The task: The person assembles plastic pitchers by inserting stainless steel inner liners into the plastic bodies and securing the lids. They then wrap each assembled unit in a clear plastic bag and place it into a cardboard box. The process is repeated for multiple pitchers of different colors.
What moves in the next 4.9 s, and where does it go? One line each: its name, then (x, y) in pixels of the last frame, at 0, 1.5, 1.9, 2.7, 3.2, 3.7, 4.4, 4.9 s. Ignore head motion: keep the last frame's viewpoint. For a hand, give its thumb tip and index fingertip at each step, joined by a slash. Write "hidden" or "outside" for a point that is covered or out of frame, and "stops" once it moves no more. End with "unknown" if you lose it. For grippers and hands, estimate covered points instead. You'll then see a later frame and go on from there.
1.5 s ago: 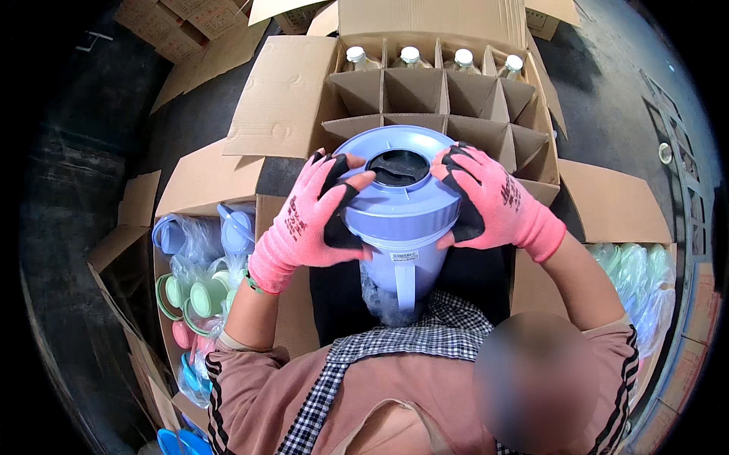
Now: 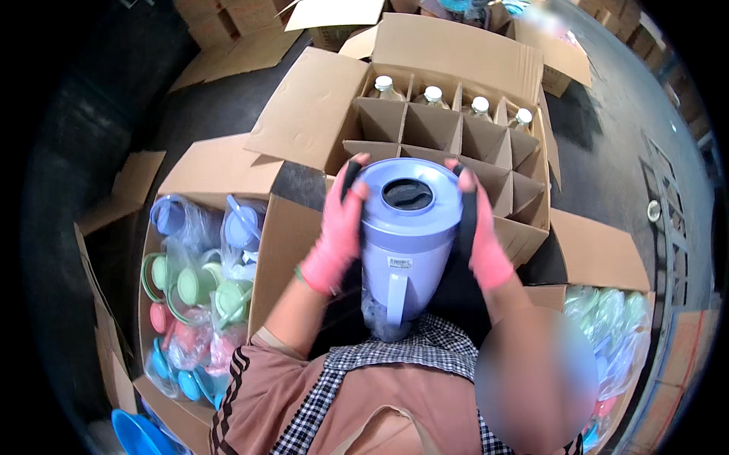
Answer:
lavender plastic pitcher: (404, 245) (390, 262) (385, 256) (387, 250) (409, 245) (454, 247) (427, 266) (429, 260)
clear plastic bag: (382, 318) (382, 318) (382, 318) (382, 318) (382, 318) (364, 307) (275, 168) (321, 190)
left hand: (366, 182)/(370, 162) (387, 195)/(414, 193) (375, 191)/(413, 188) (382, 186)/(413, 187) (379, 193)/(393, 198) (340, 309)/(338, 304) (261, 261)/(255, 243) (323, 304)/(319, 314)
right hand: (465, 177)/(445, 170) (470, 224)/(455, 228) (470, 213)/(458, 214) (423, 215)/(440, 215) (423, 311)/(422, 315) (442, 310)/(438, 308) (397, 329)/(396, 327) (436, 343)/(434, 325)

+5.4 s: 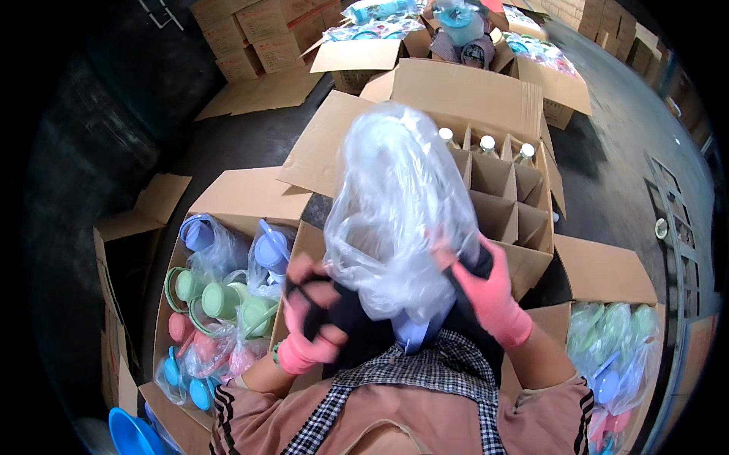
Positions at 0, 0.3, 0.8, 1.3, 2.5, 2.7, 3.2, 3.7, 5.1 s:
lavender plastic pitcher: (412, 313) (412, 313) (412, 313) (429, 265) (326, 275) (320, 263) (200, 271) (192, 271) (230, 246)
clear plastic bag: (399, 210) (383, 281) (458, 193) (426, 236) (355, 218) (346, 222) (196, 269) (185, 266) (227, 251)
lavender plastic pitcher: (207, 242) (207, 242) (207, 242) (207, 242) (207, 242) (207, 242) (207, 242) (207, 242) (188, 240)
clear plastic bag: (220, 253) (220, 253) (220, 253) (220, 253) (220, 253) (220, 253) (220, 253) (220, 253) (205, 255)
left hand: (351, 326)/(353, 296) (321, 195)/(337, 186) (385, 222)/(386, 219) (412, 341)/(415, 329) (333, 281)/(340, 274) (332, 309)/(331, 301) (226, 280)/(238, 260) (228, 280)/(228, 275) (162, 221)/(166, 219)
right hand: (431, 269)/(429, 245) (412, 401)/(387, 389) (474, 236)/(472, 229) (458, 268)/(452, 257) (441, 360)/(441, 331) (473, 356)/(468, 333) (204, 219)/(216, 223) (176, 226)/(177, 234) (455, 292)/(460, 272)

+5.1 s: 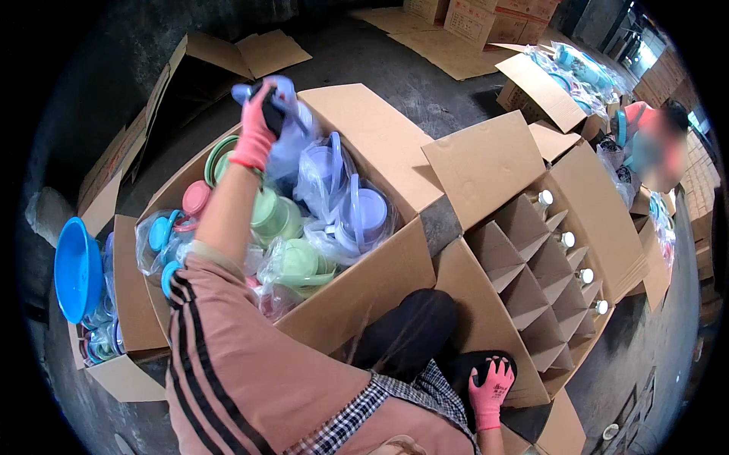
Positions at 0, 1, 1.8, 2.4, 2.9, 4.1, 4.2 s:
lavender plastic pitcher: (282, 127) (478, 365) (494, 367) (507, 397) (505, 392) (505, 387) (505, 386)
lavender round base lid: hidden (441, 430) (447, 394) (451, 366) (457, 338) (437, 334) (440, 332)
clear plastic bag: (285, 150) (466, 107) stops
left hand: (270, 86)/(276, 87) (595, 441)/(629, 393) (421, 386)/(447, 346) (438, 398)/(480, 381) (449, 395)/(496, 387) (466, 392)/(495, 379) (466, 397)/(496, 387)
right hand: (474, 373)/(490, 361) (502, 361)/(493, 342) (541, 386)/(594, 333) (541, 448)/(596, 405) (565, 441)/(584, 417) (507, 432)/(532, 409) (483, 422)/(504, 396)

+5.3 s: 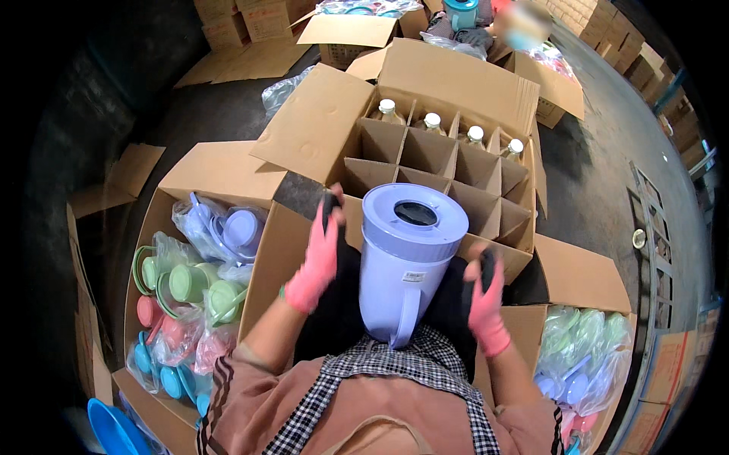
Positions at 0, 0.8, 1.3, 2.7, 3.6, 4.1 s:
lavender plastic pitcher: (404, 271) (418, 281) (414, 255) (414, 255) (408, 266) (407, 268)
lavender round base lid: (415, 216) (449, 204) (385, 157) (331, 152) (330, 197) (322, 211)
shiny silver inner liner: (511, 151) (511, 151) (511, 151) (558, 127) (427, 176) (410, 226)
left hand: (338, 214)/(336, 189) (433, 283)/(431, 200) (371, 170)/(374, 165) (348, 149)/(374, 141) (348, 171)/(368, 173) (358, 185)/(385, 175)
right hand: (460, 264)/(473, 244) (527, 185)/(485, 166) (521, 156)/(522, 164) (633, 165)/(626, 166) (453, 185)/(474, 148) (423, 244)/(423, 219)

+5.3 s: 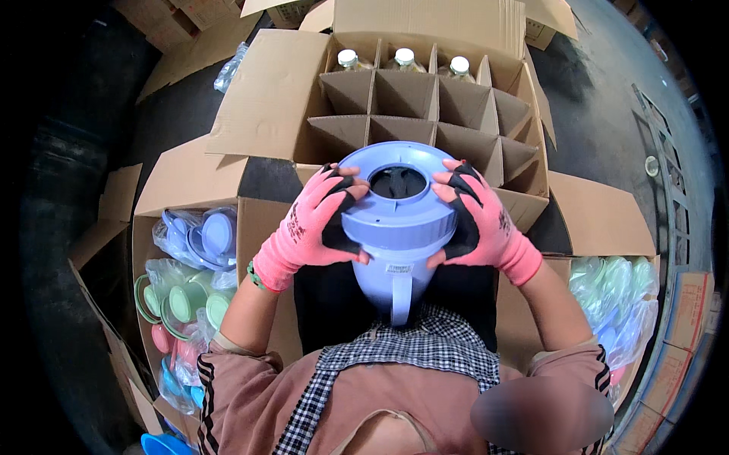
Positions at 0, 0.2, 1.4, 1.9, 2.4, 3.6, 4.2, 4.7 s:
lavender plastic pitcher: (398, 256) (399, 259) (394, 271) (395, 276) (387, 265) (396, 261) stops
lavender round base lid: (398, 188) (402, 191) (401, 202) (400, 208) (387, 205) (394, 207) (392, 211) (405, 222)
left hand: (365, 258)/(366, 188) (365, 259)/(372, 198) (362, 272)/(364, 223) (372, 277)/(376, 235) (334, 197)/(350, 180) (394, 286)/(369, 225) (340, 177)/(362, 154) (357, 183)/(384, 171)
right hand: (433, 262)/(433, 190) (437, 261)/(444, 206) (441, 269)/(444, 223) (434, 275)/(433, 235) (444, 183)/(428, 168) (478, 129)/(458, 123) (454, 191)/(436, 186) (425, 200)/(425, 166)

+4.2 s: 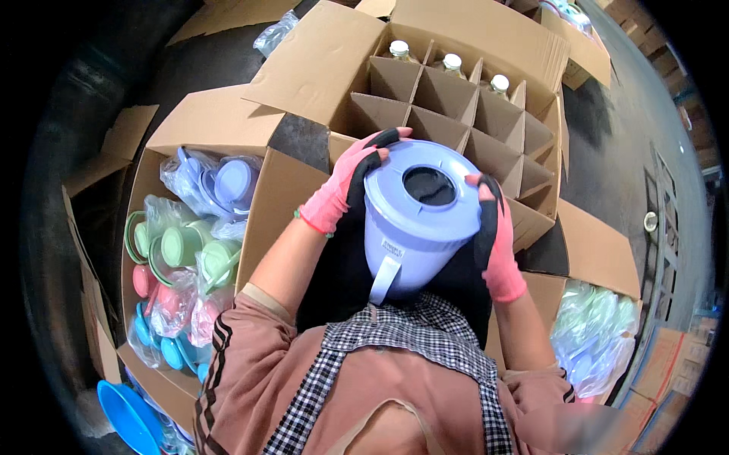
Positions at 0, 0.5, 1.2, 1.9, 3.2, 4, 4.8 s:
lavender plastic pitcher: (410, 241) (410, 242) (408, 244) (488, 225) (585, 97) (459, 82) (447, 88)
lavender round base lid: (426, 190) (440, 202) (455, 192) (567, 139) (600, 5) (401, 74) (382, 71)
cardboard box with dividers: (450, 123) (450, 123) (450, 123) (450, 123) (439, 121) (442, 126) (430, 121)
cardboard box of colorful pitchers: (194, 259) (194, 259) (194, 259) (194, 259) (194, 259) (194, 259) (190, 232)
left hand: (388, 147)/(406, 133) (400, 157)/(422, 154) (386, 160)/(419, 176) (278, 229)/(275, 212) (330, 136)/(307, 115) (344, 134)/(333, 131) (280, 137)/(262, 148)
right hand: (488, 183)/(468, 178) (462, 185)/(467, 155) (472, 263)/(479, 248) (539, 261)/(512, 283) (628, 111)/(614, 122) (451, 126)/(463, 119) (326, 134)/(325, 108)

